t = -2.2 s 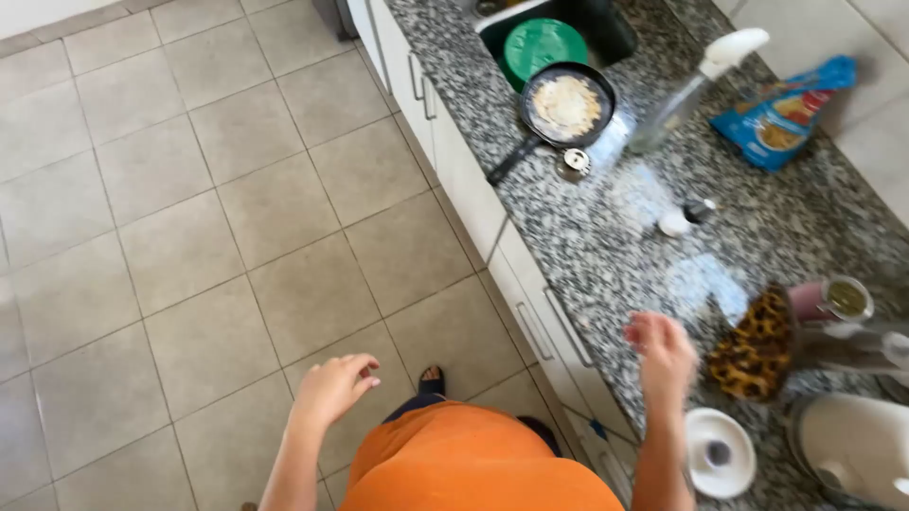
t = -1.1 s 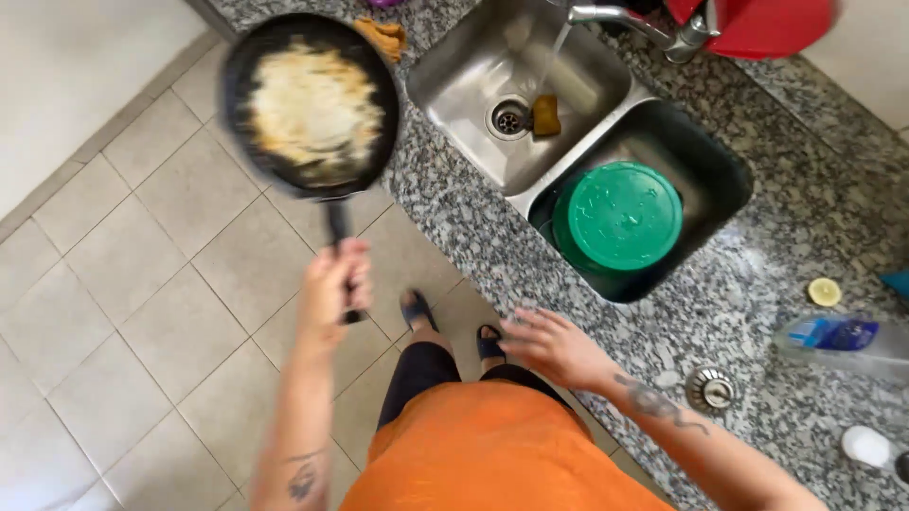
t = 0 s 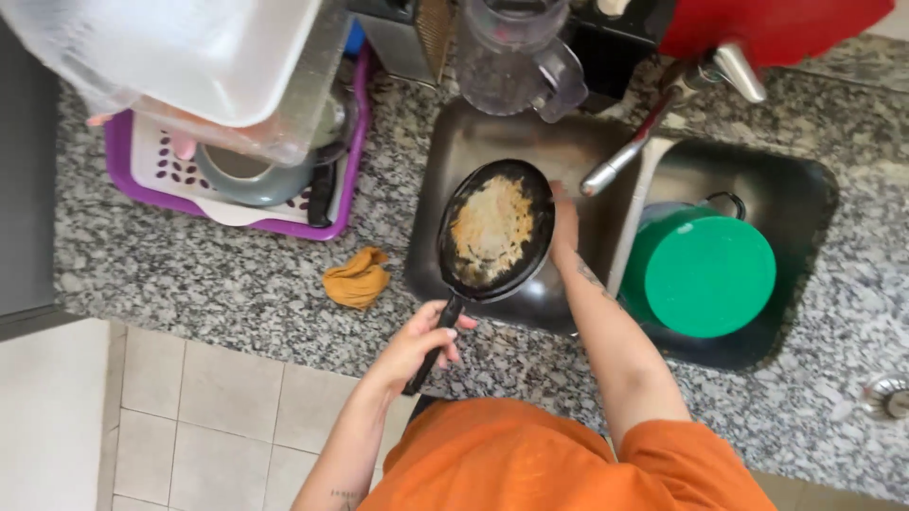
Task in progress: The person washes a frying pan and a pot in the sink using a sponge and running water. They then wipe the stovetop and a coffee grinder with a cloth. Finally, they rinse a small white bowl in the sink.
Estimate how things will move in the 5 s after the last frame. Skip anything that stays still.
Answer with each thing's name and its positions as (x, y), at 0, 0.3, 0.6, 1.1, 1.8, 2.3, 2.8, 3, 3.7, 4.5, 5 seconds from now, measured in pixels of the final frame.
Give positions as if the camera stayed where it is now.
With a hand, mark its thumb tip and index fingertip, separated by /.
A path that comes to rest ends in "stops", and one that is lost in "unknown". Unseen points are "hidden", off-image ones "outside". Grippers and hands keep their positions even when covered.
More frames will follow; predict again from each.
black frying pan: (496, 231) (544, 220) (553, 226) (541, 226) (562, 230) (547, 227) (543, 228) (523, 228) (663, 248) (681, 180) (459, 350)
yellow sponge with steel scourer: (600, 200) (633, 205) (558, 219) (557, 199) (552, 162) (539, 199) (526, 234) (522, 245) hidden hidden (620, 251)
left hand: (453, 334)/(460, 308) (489, 278)/(490, 269) (520, 276)/(508, 256) (513, 279)/(495, 246) (527, 279)/(514, 245) (511, 279)/(494, 246) (514, 279)/(491, 239) (483, 282)/(472, 235) (577, 286)/(567, 257) (607, 238)/(587, 208) (432, 385)/(410, 321)
right hand: (540, 194)/(555, 185) (618, 206)/(661, 195) (545, 240)/(562, 216) (556, 201)/(566, 193) (544, 167)/(553, 160) (504, 233)/(498, 221) (542, 215)/(543, 208) (525, 255)/(529, 246) (812, 24)/outside (729, 7)/outside (612, 264)/(621, 252)

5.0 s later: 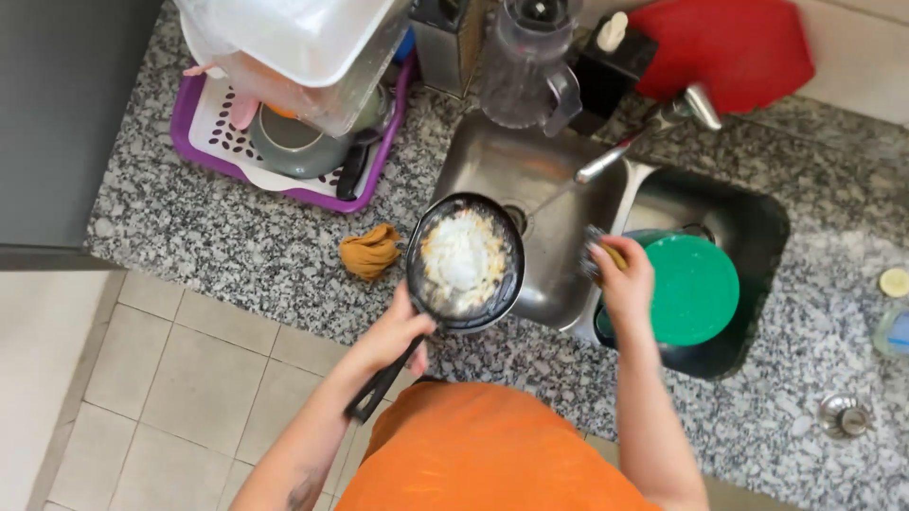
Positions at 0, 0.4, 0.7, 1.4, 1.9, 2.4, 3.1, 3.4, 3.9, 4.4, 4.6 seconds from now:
black frying pan: (464, 264) (525, 223) (496, 220) (477, 230) (488, 228) (495, 238) (492, 247) (489, 248) (488, 248) (484, 235) (483, 245)
yellow sponge with steel scourer: (602, 255) (518, 192) (476, 196) (469, 214) (462, 231) (495, 187) (467, 233) (469, 223) (477, 214) (438, 260) (473, 234)
left hand: (431, 324)/(416, 275) (500, 278)/(481, 232) (476, 278)/(453, 233) (451, 295)/(432, 245) (457, 294)/(439, 243) (467, 303)/(450, 249) (464, 313)/(448, 263) (461, 315)/(444, 262) (459, 317)/(441, 259) stops
right hand: (594, 251)/(602, 242) (500, 188)/(515, 177) (466, 199)/(467, 185) (454, 211)/(457, 200) (449, 225)/(451, 227) (483, 181)/(487, 176) (444, 226)/(452, 215) (470, 213)/(460, 209) (480, 202)/(466, 202) (437, 245)/(431, 239) (473, 223)/(463, 236)

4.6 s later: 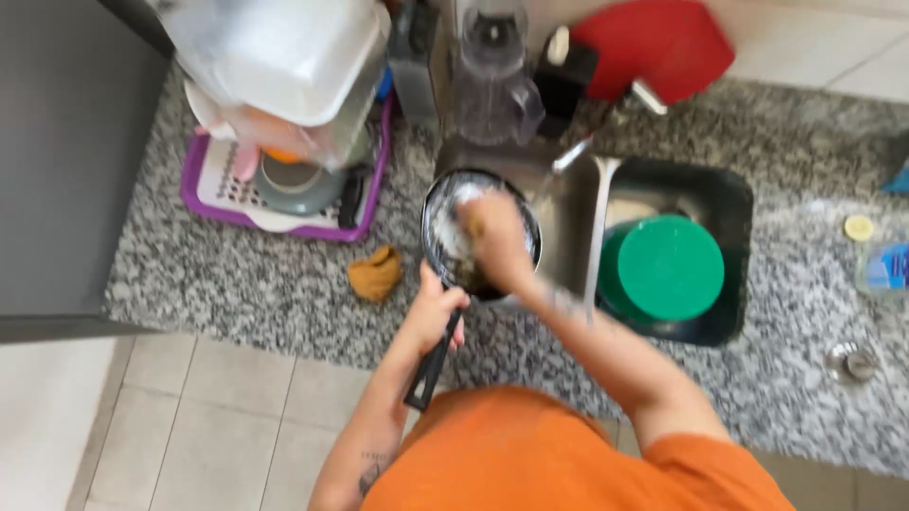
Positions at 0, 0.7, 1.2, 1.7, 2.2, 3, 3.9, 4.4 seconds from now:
black frying pan: (481, 236) (475, 225) (476, 229) (476, 224) (465, 226) (488, 238) (489, 245) (505, 249)
yellow sponge with steel scourer: (472, 223) (473, 253) (482, 249) (525, 229) (492, 254) (483, 222) (487, 206) (500, 220)
left hand: (466, 299)/(441, 259) (463, 293)/(439, 253) (464, 296)/(441, 258) (471, 292)/(445, 249) (460, 292)/(435, 256) (471, 303)/(447, 258) (469, 311)/(446, 259) (489, 319)/(465, 273)
right hand: (470, 213)/(463, 225) (466, 247)/(457, 250) (478, 246)/(471, 244) (517, 226)/(518, 217) (484, 252)/(484, 245) (465, 216)/(464, 208) (472, 203)/(480, 193) (482, 214)/(492, 212)

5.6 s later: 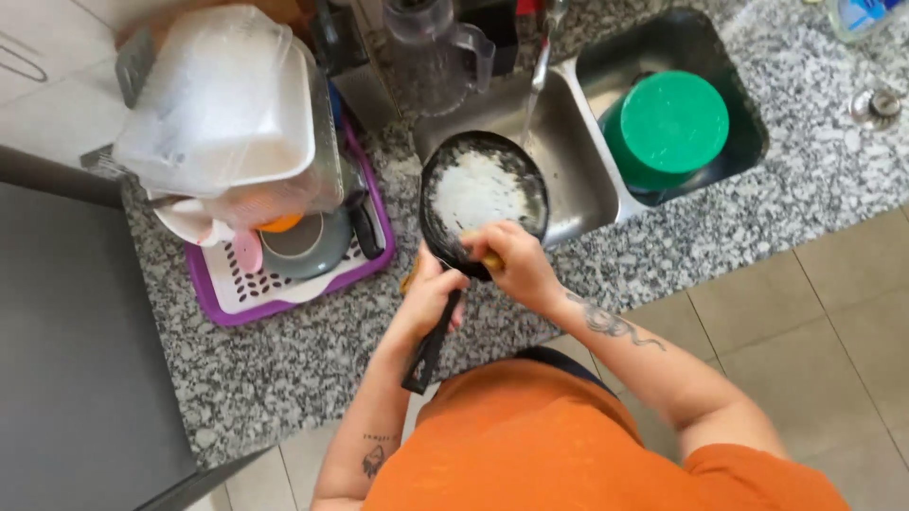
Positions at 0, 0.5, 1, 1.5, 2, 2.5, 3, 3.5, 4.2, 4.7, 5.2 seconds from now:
black frying pan: (483, 204) (473, 174) (455, 164) (463, 174) (468, 175) (479, 186) (479, 186) (460, 174) stops
yellow sponge with steel scourer: (489, 257) (472, 205) (494, 225) (465, 188) (458, 194) (481, 145) (479, 157) (472, 211) (492, 204) (504, 197) (496, 200)
left hand: (466, 279)/(450, 238) (462, 249)/(436, 206) (445, 234)/(430, 200) (454, 243)/(433, 207) (460, 241)/(436, 200) (467, 256)/(444, 214) (466, 255)/(445, 217) (454, 245)/(427, 210) (461, 239)/(428, 206) stops
right hand: (477, 256)/(474, 256) (462, 205)/(462, 203) (487, 225)/(490, 227) (463, 184)/(456, 179) (436, 185)/(434, 172) (468, 135)/(466, 130) (478, 141)/(462, 145) (460, 199)/(450, 200) (485, 192)/(483, 199) (494, 196)/(496, 192) (506, 195)/(495, 200)

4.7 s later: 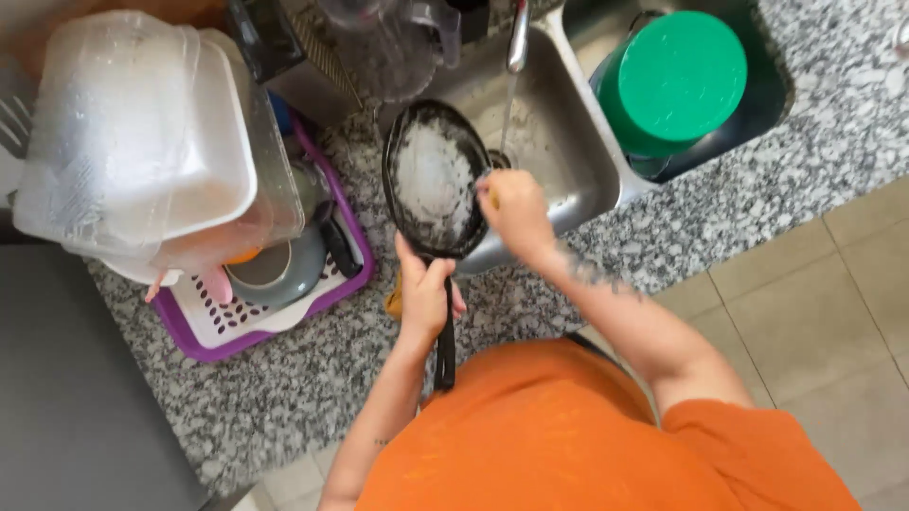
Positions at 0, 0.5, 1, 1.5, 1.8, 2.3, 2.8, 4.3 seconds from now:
black frying pan: (436, 180) (435, 182) (437, 183) (441, 193) (442, 192) (435, 189) (472, 186) (475, 205)
yellow sponge with steel scourer: (491, 196) (482, 205) (471, 216) (471, 224) (483, 205) (458, 252) (452, 248) hidden
left hand: (448, 260)/(411, 222) (444, 260)/(408, 222) (446, 262)/(421, 232) (446, 270)/(425, 240) (449, 268)/(426, 234) (436, 272)/(416, 239) (462, 281)/(445, 242) (465, 291)/(446, 242)
right hand: (480, 196)/(481, 191) (493, 195)/(481, 202) (470, 216)/(455, 218) (471, 224)/(459, 226) (486, 201)/(474, 202) (447, 242)/(436, 247) (433, 233)/(418, 241) (446, 186)/(425, 192)

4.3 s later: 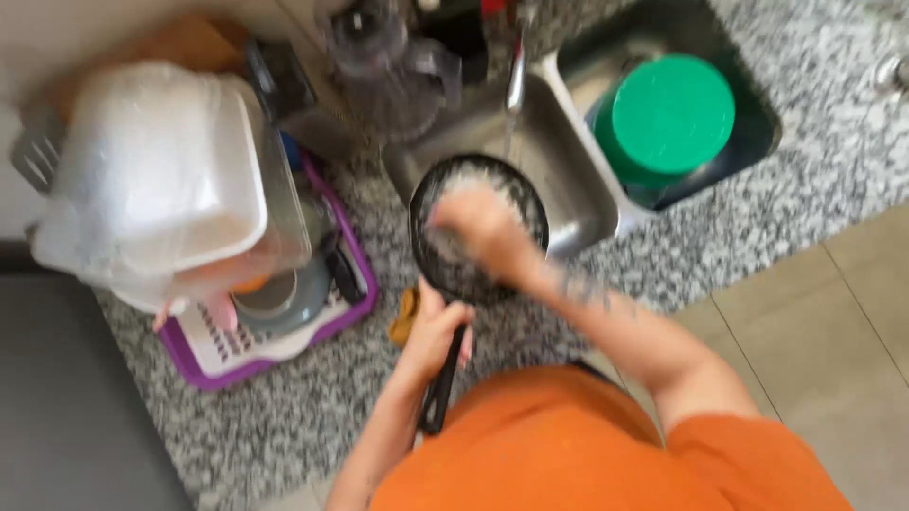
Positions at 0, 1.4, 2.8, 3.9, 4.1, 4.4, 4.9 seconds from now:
black frying pan: (477, 230) (457, 218) (445, 217) (469, 220) (464, 224) (459, 215) (467, 225)
yellow sponge with steel scourer: hidden (491, 197) (462, 169) (448, 238) (464, 206) (469, 181) (431, 242)
left hand: (467, 314)/(448, 266) (458, 303)/(435, 259) (447, 297)/(427, 259) (467, 307)/(445, 263) stops
right hand: (450, 212)/(429, 217) (461, 197)/(491, 177) (466, 177)/(461, 163) (457, 222)/(432, 233) (481, 200)/(452, 194) (457, 175)/(477, 131) (439, 247)/(420, 243)

